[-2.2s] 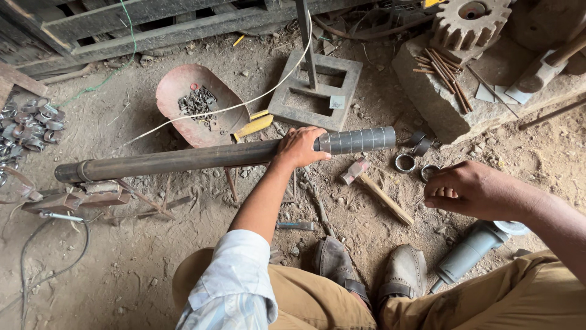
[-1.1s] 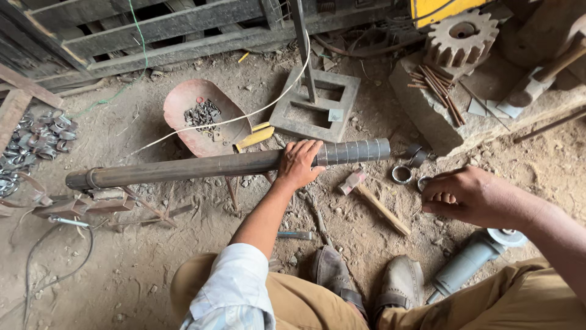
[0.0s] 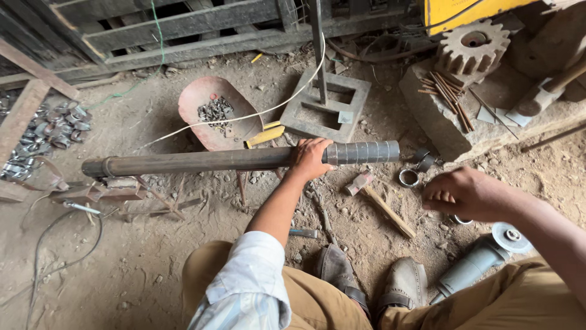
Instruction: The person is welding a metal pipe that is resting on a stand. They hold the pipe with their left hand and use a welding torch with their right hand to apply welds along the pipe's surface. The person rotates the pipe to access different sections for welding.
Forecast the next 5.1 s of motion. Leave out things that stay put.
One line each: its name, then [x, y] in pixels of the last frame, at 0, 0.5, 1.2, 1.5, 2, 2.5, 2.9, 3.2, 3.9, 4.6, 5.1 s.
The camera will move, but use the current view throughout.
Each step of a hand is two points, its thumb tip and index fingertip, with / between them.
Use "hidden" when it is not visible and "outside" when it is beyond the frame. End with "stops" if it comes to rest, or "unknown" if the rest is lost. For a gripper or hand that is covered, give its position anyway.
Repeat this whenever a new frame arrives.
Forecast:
long metal pipe with chalk rings: [241, 159] [238, 156] [231, 161] [239, 163] [237, 167] [236, 166] [236, 166] [236, 166] [254, 162] [240, 161] [235, 162]
left hand: [334, 170]/[331, 141] [310, 147]/[298, 129] [294, 167]/[297, 144] [303, 178]/[317, 145] [315, 182]/[322, 151] [317, 178]/[320, 149] [315, 177]/[319, 148] [312, 176]/[319, 148] [312, 172]/[321, 143] [314, 169]/[324, 141] [307, 167]/[324, 141]
right hand: [423, 203]/[417, 199] [382, 120]/[381, 122] [334, 121]/[339, 119] [344, 136]/[345, 137] [336, 138]/[336, 138] [332, 142]/[333, 141] [332, 145]/[333, 143] [330, 146]/[331, 145] [335, 80]/[326, 80] [342, 140]/[339, 137] [337, 143]/[337, 142]

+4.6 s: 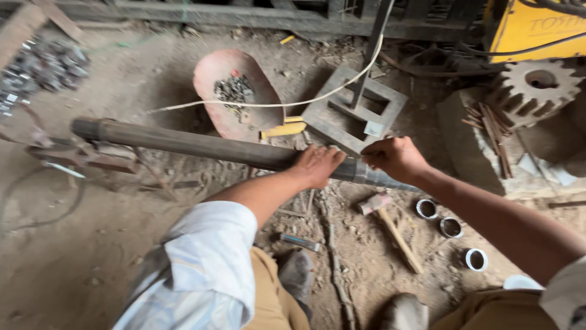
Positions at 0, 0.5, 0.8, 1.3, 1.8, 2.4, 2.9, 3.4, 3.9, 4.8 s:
left hand: [326, 178]/[342, 151] [319, 174]/[342, 151] [320, 174]/[343, 150] [329, 186]/[339, 160] [327, 186]/[333, 164] [326, 187]/[333, 165] [334, 187]/[338, 156] [331, 182]/[334, 153] stops
right hand: [366, 157]/[364, 153] [360, 159]/[360, 158] [359, 160]/[361, 158] [359, 164]/[360, 160] [356, 164]/[356, 160] stops

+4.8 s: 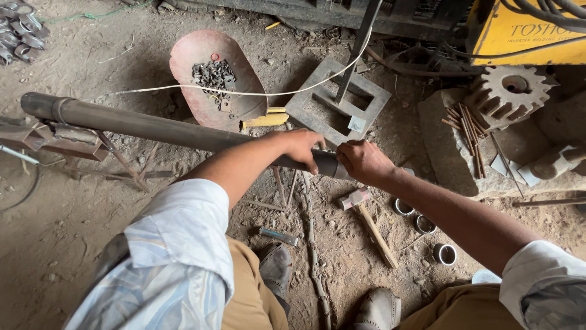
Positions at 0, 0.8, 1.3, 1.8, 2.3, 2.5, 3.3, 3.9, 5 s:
left hand: [313, 175]/[321, 146] [313, 173]/[321, 143] [344, 185]/[347, 152] [331, 188]/[339, 154] [332, 187]/[337, 158] [330, 187]/[335, 159] [330, 184]/[335, 162] [337, 193]/[334, 166] [322, 186]/[321, 167]
right hand: [338, 155]/[340, 157] [337, 161]/[337, 163] [413, 158]/[412, 158] [406, 181]/[406, 179] [420, 178]/[422, 178] [419, 179]/[419, 180] [401, 189]/[403, 195] [397, 206]/[406, 162] [400, 197]/[398, 177]

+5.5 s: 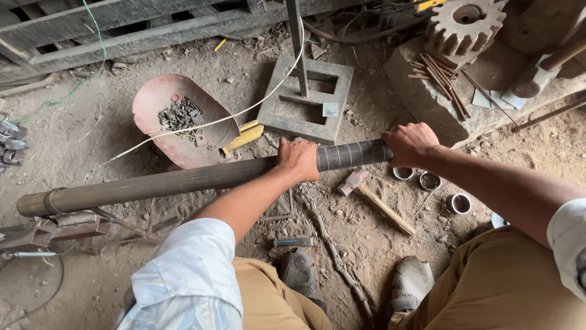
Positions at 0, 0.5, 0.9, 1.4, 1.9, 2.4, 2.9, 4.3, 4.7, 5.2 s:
left hand: [307, 172]/[306, 161] [306, 173]/[305, 157] [312, 177]/[306, 160] [310, 179]/[305, 160] [308, 179]/[302, 166] [310, 179]/[306, 171] [312, 178]/[308, 174] [314, 181]/[308, 162] stops

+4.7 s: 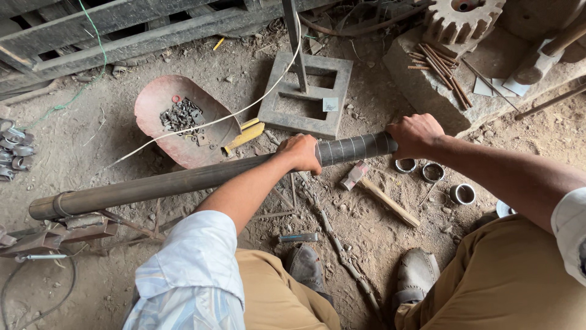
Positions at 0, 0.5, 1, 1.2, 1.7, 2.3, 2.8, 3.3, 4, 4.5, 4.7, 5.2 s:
left hand: [316, 175]/[311, 156] [314, 175]/[311, 157] [310, 170]/[308, 155] [311, 167]/[309, 147] [316, 174]/[313, 154] [312, 171]/[309, 147] [316, 172]/[310, 147] [318, 173]/[311, 148] [319, 175]/[315, 144] [319, 174]/[317, 136] [315, 171]/[313, 145] [316, 176]/[311, 143]

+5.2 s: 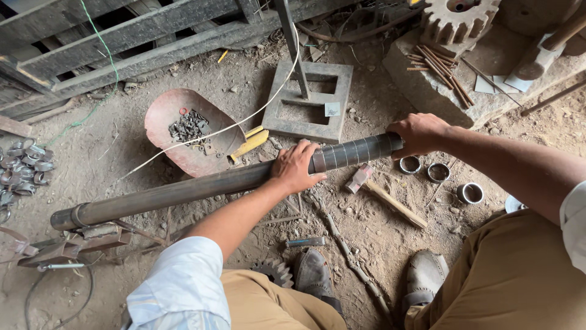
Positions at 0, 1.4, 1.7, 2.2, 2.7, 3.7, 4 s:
left hand: [321, 180]/[315, 148] [315, 180]/[311, 144] [305, 179]/[309, 141] [299, 183]/[304, 151] [300, 179]/[306, 144] [294, 171]/[307, 136] [302, 177]/[301, 137]
right hand: [389, 159]/[386, 140] [392, 158]/[391, 139] [395, 156]/[401, 139] [398, 160]/[388, 132] [416, 165]/[397, 134] [371, 129]/[370, 127] [336, 148]/[334, 145]

